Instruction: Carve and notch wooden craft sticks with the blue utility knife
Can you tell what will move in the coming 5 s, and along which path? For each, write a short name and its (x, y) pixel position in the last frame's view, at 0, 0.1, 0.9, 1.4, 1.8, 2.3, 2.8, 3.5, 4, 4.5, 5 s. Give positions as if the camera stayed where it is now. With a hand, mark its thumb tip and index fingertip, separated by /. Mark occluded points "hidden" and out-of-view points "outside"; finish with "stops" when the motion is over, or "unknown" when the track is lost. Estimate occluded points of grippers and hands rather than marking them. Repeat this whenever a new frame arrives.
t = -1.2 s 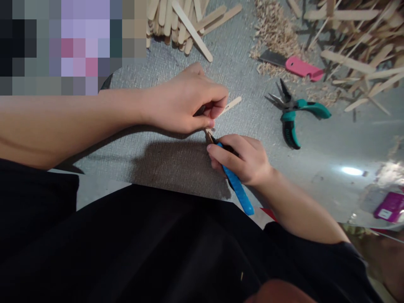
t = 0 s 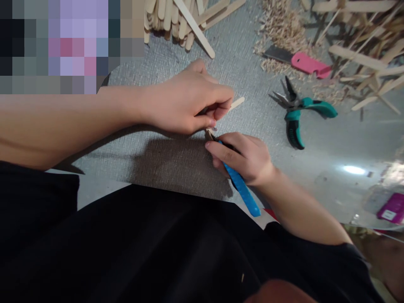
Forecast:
left hand: (212, 129)/(211, 122) (215, 127)/(211, 122) (215, 124)/(211, 118) (215, 123)/(211, 118) (216, 121)/(211, 121) (216, 122)/(212, 117) (216, 124)/(212, 117) (216, 123)/(211, 117) (216, 122)/(212, 117) (215, 125)/(210, 112) (210, 121)/(207, 108)

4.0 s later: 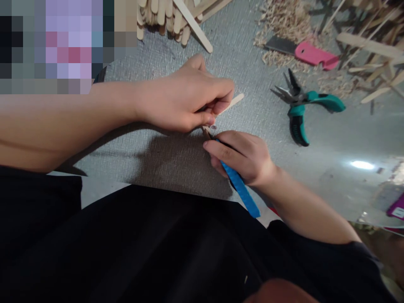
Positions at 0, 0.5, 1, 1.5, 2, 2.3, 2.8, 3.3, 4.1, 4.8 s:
blue utility knife: (236, 179) (237, 180) (237, 181) (238, 182) (240, 185) (256, 189) (253, 158) (260, 157) (273, 181) (264, 175)
wooden craft stick: (206, 131) (206, 131) (206, 132) (207, 132) (207, 132) (207, 131) (218, 124) (215, 125) (216, 134) (217, 129)
left hand: (215, 120)/(211, 116) (214, 123)/(208, 111) (209, 119)/(205, 106) (207, 117)/(203, 113) (206, 118)/(203, 113) (204, 116)/(202, 112) (211, 125)/(206, 128) (203, 135)/(191, 126) (208, 131)/(220, 118) (204, 141)/(231, 120)
right hand: (215, 153)/(201, 151) (216, 153)/(204, 154) (218, 154)/(205, 153) (217, 155)/(206, 152) (217, 156)/(207, 153) (230, 156)/(219, 158) (230, 134)/(230, 126) (234, 131)/(236, 117) (236, 149)/(236, 143) (228, 150)/(223, 143)

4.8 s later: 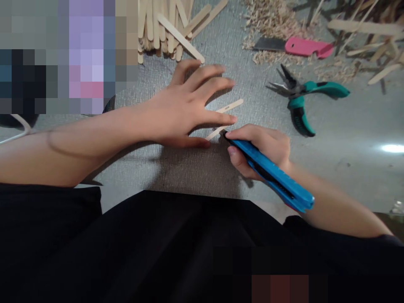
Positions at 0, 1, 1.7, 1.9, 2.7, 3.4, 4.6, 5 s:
blue utility knife: (268, 170) (266, 164) (268, 164) (269, 164) (280, 159) (266, 159) (255, 173) (249, 178)
left hand: (208, 143)/(231, 120) (210, 141)/(237, 120) (206, 141)/(239, 121) (205, 143)/(241, 120) (208, 140)/(234, 114) (211, 137)/(235, 115) (210, 134)/(235, 115) (212, 133)/(234, 115)
right hand: (231, 149)/(225, 143) (231, 147)/(217, 142) (232, 147)/(218, 143) (232, 146)/(216, 142) (234, 141)/(226, 138) (227, 144)/(219, 140) (222, 149)/(213, 145) (220, 149)/(210, 150)

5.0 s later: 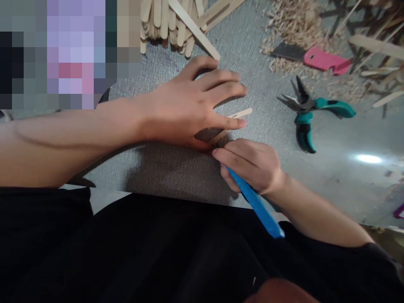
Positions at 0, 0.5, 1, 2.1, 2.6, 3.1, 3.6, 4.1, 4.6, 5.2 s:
blue utility knife: (251, 195) (249, 195) (251, 195) (276, 185) (272, 187) (270, 192) (263, 193) (256, 192) (263, 192) (275, 199)
left hand: (215, 140)/(240, 123) (215, 141)/(241, 122) (214, 138)/(242, 122) (226, 130)/(216, 129) (224, 131)/(214, 129) (223, 123)/(209, 127) (226, 124)/(210, 129) (227, 126)/(211, 129) (227, 128)/(217, 130) (228, 127)/(210, 132)
right hand: (223, 160)/(213, 160) (225, 160)/(214, 163) (224, 161)/(212, 161) (236, 157)/(230, 158) (235, 158)/(230, 156) (233, 158)/(232, 153) (232, 159)/(225, 155) (230, 159)/(229, 151) (232, 159)/(230, 152) (239, 163)/(240, 155)

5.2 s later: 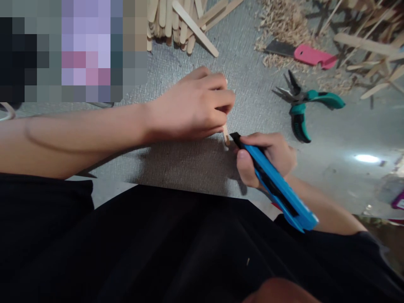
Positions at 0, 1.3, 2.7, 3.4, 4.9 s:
blue utility knife: (274, 182) (277, 182) (306, 132) (266, 145) (264, 165)
wooden craft stick: (225, 127) (226, 128) (236, 118) (244, 101) (250, 120)
left hand: (228, 118)/(210, 125) (226, 117)/(210, 125) (232, 120)/(226, 114) (267, 112)/(238, 119) (258, 130)/(233, 150)
right hand: (238, 151)/(240, 142) (238, 144)/(233, 140) (265, 114)/(285, 95) (267, 135)/(282, 116) (247, 126)/(246, 149)

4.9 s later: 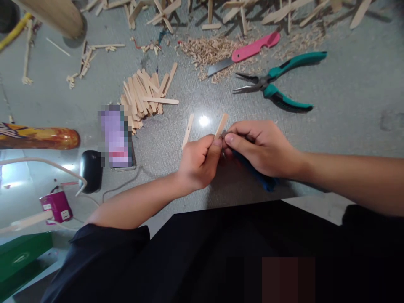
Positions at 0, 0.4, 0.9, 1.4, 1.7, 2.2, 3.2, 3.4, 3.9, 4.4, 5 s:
blue utility knife: (250, 163) (250, 164) (253, 165) (255, 166) (255, 166) (263, 173) (260, 164) (261, 164) (261, 162) (257, 158) (251, 158)
left hand: (226, 138)/(223, 159) (228, 139)/(222, 158) (231, 138)/(225, 157) (230, 136)/(224, 157) (230, 137)/(224, 157) (222, 146)/(218, 156) (228, 139)/(223, 149) (225, 138)/(224, 150) (222, 136)/(224, 150) (223, 129)/(223, 137) (221, 131)/(222, 142)
right hand: (214, 140)/(230, 155) (220, 135)/(231, 153) (221, 136)/(233, 154) (222, 136)/(235, 154) (224, 136)/(235, 155) (228, 139)/(239, 161) (214, 134)/(232, 149) (214, 135)/(233, 150) (214, 133)/(232, 147) (218, 133)/(228, 143) (215, 131)/(232, 151)

